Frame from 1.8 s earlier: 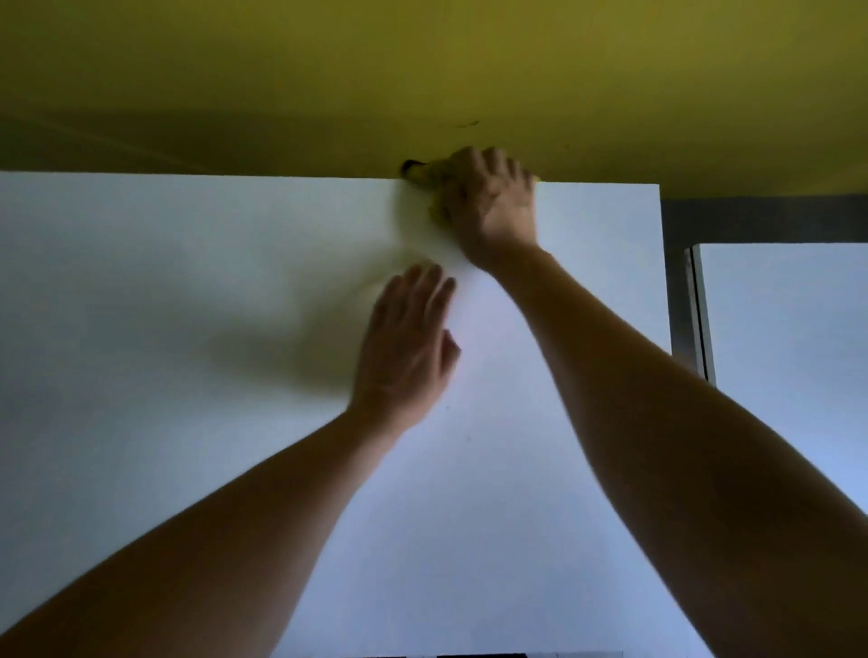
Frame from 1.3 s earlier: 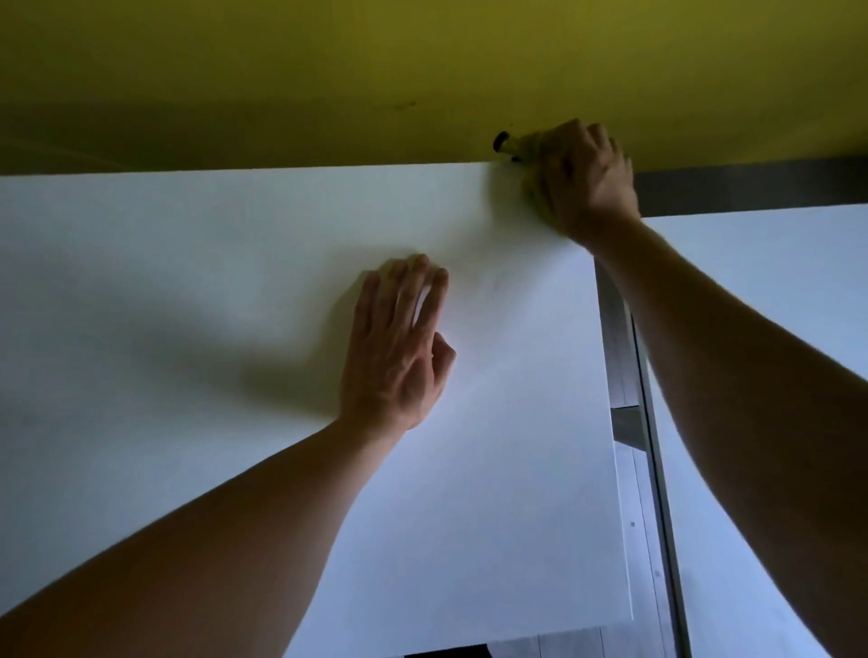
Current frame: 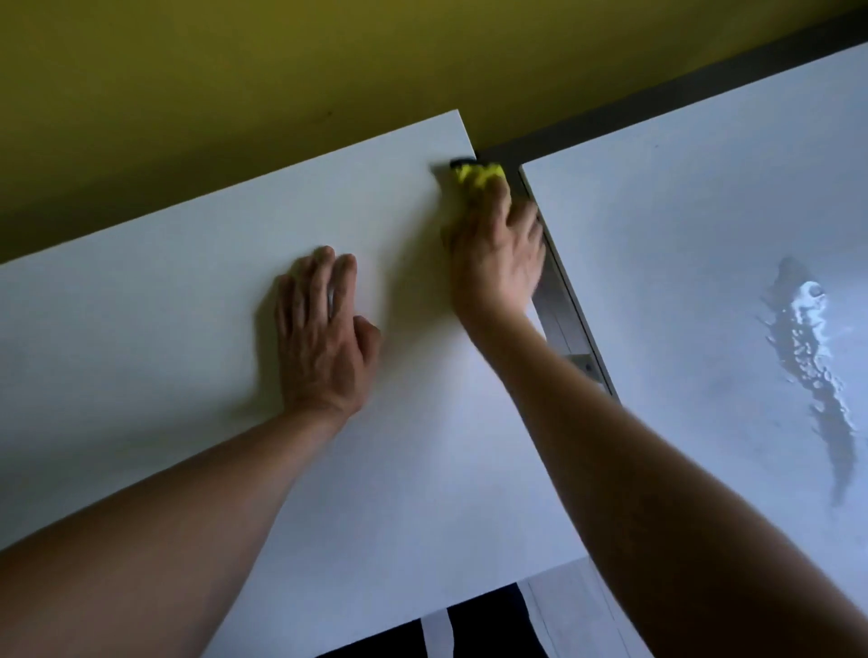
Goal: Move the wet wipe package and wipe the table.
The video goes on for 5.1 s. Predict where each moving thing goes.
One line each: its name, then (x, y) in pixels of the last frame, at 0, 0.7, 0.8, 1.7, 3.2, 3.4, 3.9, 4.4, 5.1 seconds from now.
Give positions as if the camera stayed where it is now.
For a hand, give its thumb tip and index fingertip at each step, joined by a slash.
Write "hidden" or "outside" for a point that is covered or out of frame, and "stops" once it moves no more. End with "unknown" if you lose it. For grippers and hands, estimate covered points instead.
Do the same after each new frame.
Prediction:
yellow cloth with black trim: (477, 180) (540, 348) (520, 291) (526, 312) (560, 396) (569, 409) (605, 389) (732, 147) (656, 127)
left hand: (354, 320)/(338, 256) (361, 329)/(351, 269) (361, 327)/(349, 268) (361, 327)/(347, 267) (364, 332)/(351, 273) (364, 329)/(350, 272) (433, 362)/(418, 304) (618, 370)/(609, 311) (625, 365)/(611, 310)
right hand: (460, 231)/(502, 182) (532, 386)/(566, 356) (509, 335)/(543, 300) (515, 351)/(553, 319) (555, 438)/(584, 403) (554, 448)/(592, 425) (627, 427)/(630, 391) (751, 181)/(771, 128) (652, 160)/(643, 112)

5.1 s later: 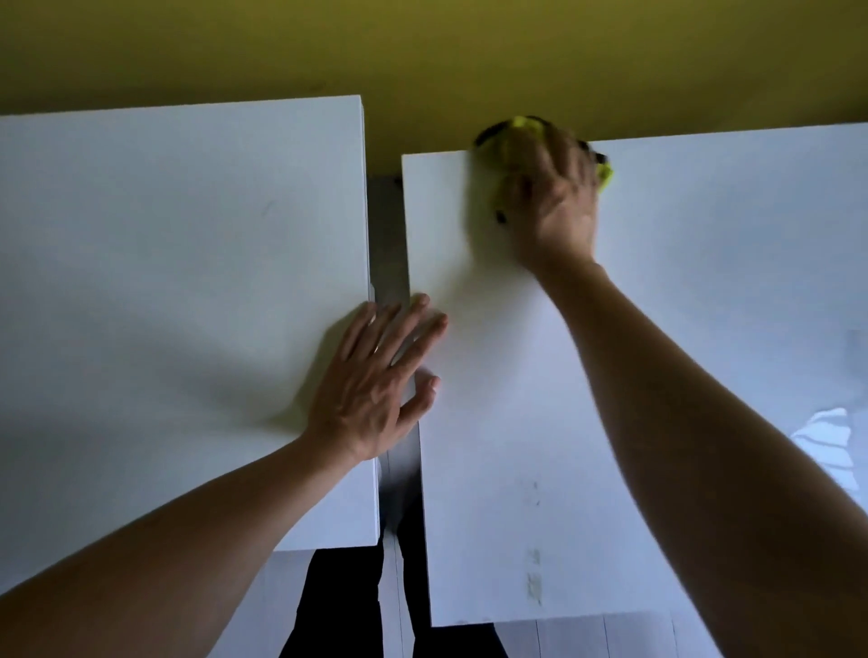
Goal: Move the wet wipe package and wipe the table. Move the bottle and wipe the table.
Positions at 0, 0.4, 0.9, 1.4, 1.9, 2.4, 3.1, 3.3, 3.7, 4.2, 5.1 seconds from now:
yellow cloth with black trim: (529, 152) (517, 177) (639, 200) (470, 292) (490, 362) (666, 411) (709, 499) (574, 537) (630, 518) (605, 532) (769, 414)
left hand: (432, 366)/(437, 311) (425, 363)/(435, 310) (418, 364)/(420, 310) (401, 361)/(412, 309) (396, 374)/(416, 324) (422, 483)/(428, 425) (418, 473)/(426, 415) (420, 472)/(427, 415) (442, 477)/(434, 420) (546, 491)/(549, 421) (545, 420)/(532, 359)
right hand: (518, 182)/(523, 136) (501, 203)/(513, 162) (619, 225)/(643, 181) (461, 327)/(478, 279) (471, 393)/(494, 349) (651, 445)/(679, 394) (687, 528)/(723, 483) (548, 576)/(580, 518) (609, 552)/(631, 496) (573, 566)/(585, 506) (750, 449)/(782, 393)

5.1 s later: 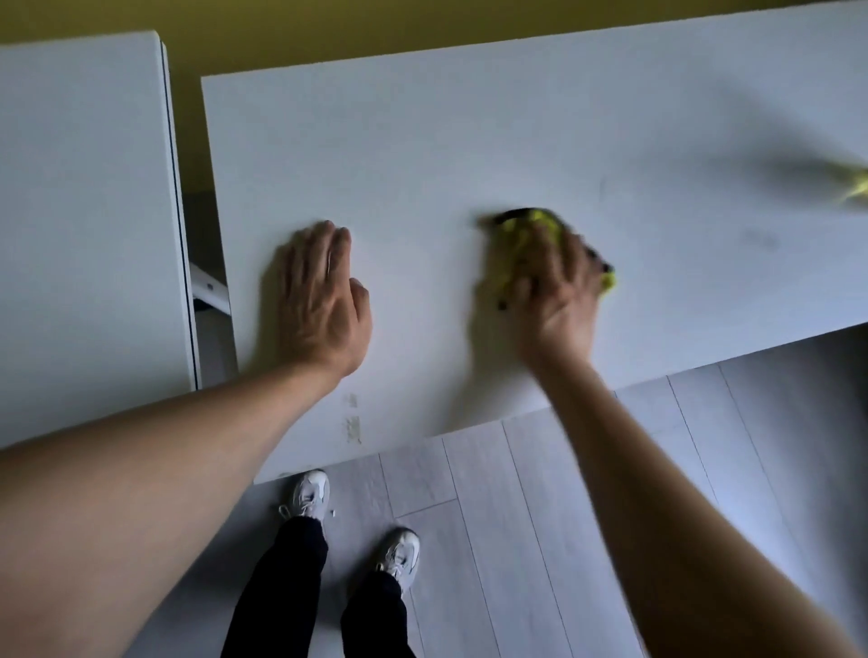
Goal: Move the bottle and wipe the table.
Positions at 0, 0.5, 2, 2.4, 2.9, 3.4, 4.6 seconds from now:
yellow cloth with black trim: (537, 246) (396, 231) (359, 164) (544, 97) (479, 75) (304, 75) (533, 107)
left hand: (347, 279)/(336, 234) (348, 285)/(332, 233) (339, 241)/(306, 201) (356, 216)/(325, 174) (355, 215)/(325, 170) (352, 216)/(322, 174) (420, 210)/(403, 163)
right hand: (529, 278)/(544, 227) (372, 269)/(377, 217) (355, 198)/(342, 153) (529, 118)/(550, 87) (473, 106)/(477, 62) (301, 105)/(288, 67) (527, 130)/(528, 96)

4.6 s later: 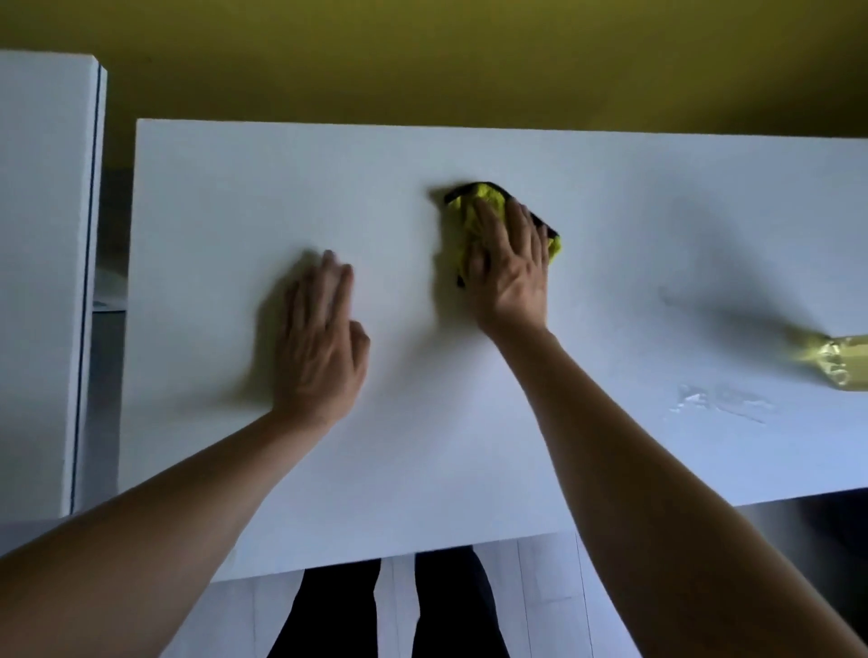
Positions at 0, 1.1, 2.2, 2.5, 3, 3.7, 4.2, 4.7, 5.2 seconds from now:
yellow cloth with black trim: (491, 221) (534, 158) (723, 232) (543, 278) (725, 295) (720, 370) (590, 420) (599, 463) (801, 429)
left hand: (346, 320)/(336, 266) (456, 275)/(453, 224) (456, 272)/(454, 225) (451, 273)/(451, 226) (456, 271)/(453, 224) (453, 270)/(451, 229) (471, 292)/(473, 250) (547, 396)/(562, 353) (622, 401)/(602, 361)
right hand: (479, 246)/(489, 206) (523, 180)/(532, 142) (706, 248)/(728, 218) (521, 310)/(536, 265) (704, 313)/(726, 283) (695, 388)/(722, 354) (565, 453)/(590, 407) (571, 497)/(589, 445) (778, 450)/(801, 410)

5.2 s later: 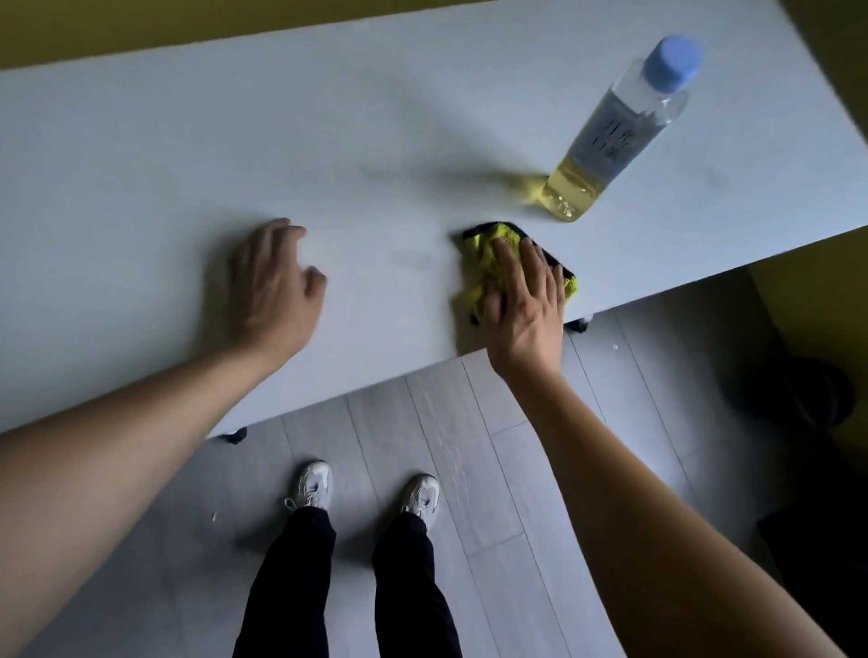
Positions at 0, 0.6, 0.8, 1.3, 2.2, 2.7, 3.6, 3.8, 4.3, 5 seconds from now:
yellow cloth with black trim: (510, 262) (557, 280) (554, 268) (548, 265) (569, 200) (398, 164) (490, 103) (489, 95) (440, 58) (452, 8)
plastic drink bottle with blue cap: (617, 133) (623, 126) (570, 115) (230, 134) (194, 136) stops
left hand: (309, 272)/(300, 243) (630, 178)/(585, 117) (577, 168)/(539, 124) (281, 174)/(213, 140) (338, 243)/(320, 204) (325, 241)/(307, 201) (328, 241)/(322, 198) (328, 239)/(321, 195) (368, 192)/(356, 151) (375, 178)/(360, 134)
right hand: (496, 289)/(506, 243) (537, 294)/(543, 252) (536, 294)/(543, 249) (537, 292)/(544, 249) (556, 218)/(580, 184) (389, 193)/(387, 151) (479, 129)/(487, 89) (472, 116)/(489, 85) (435, 79)/(437, 44) (447, 26)/outside

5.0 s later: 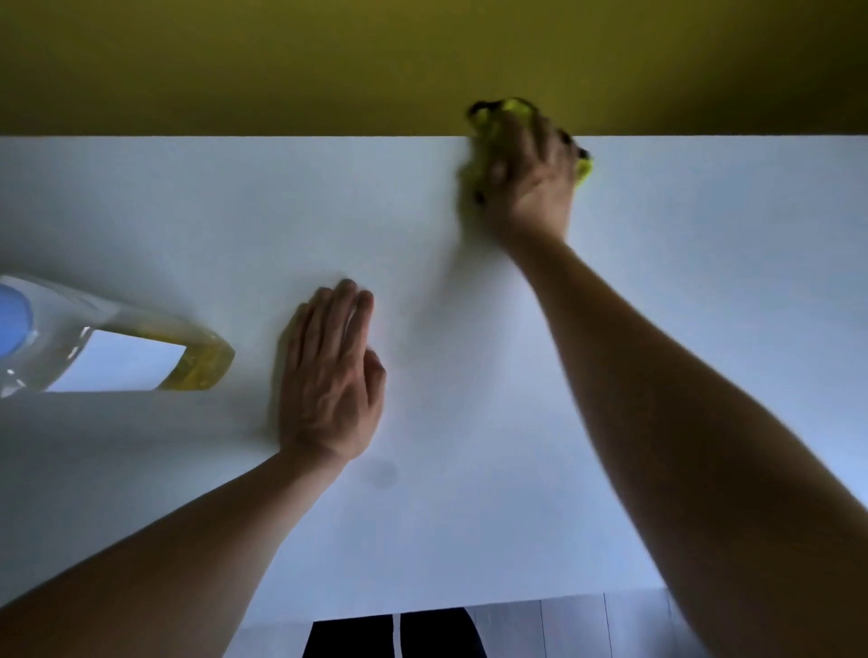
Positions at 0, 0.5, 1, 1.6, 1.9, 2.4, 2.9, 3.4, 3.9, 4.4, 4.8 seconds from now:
yellow cloth with black trim: (515, 141) (427, 226) (484, 424) (636, 440) (538, 451) (549, 494) (815, 507) (563, 362) (522, 322) (688, 276) (524, 251)
left hand: (359, 348)/(356, 290) (359, 349)/(355, 295) (409, 353)/(416, 311) (444, 354)/(456, 311) (440, 355)/(458, 312) (442, 351)/(460, 305) (443, 350)/(460, 304) (437, 343)/(443, 293) (436, 347)/(441, 292) (431, 336)/(427, 277) (430, 337)/(430, 279)
right hand: (502, 166)/(515, 119) (405, 260)/(420, 210) (451, 463)/(470, 409) (599, 468)/(639, 422) (518, 483)/(544, 430) (513, 523)/(552, 473) (789, 508)/(841, 493) (535, 384)/(569, 342) (488, 342)/(520, 305) (654, 287)/(692, 260) (513, 284)/(518, 229)

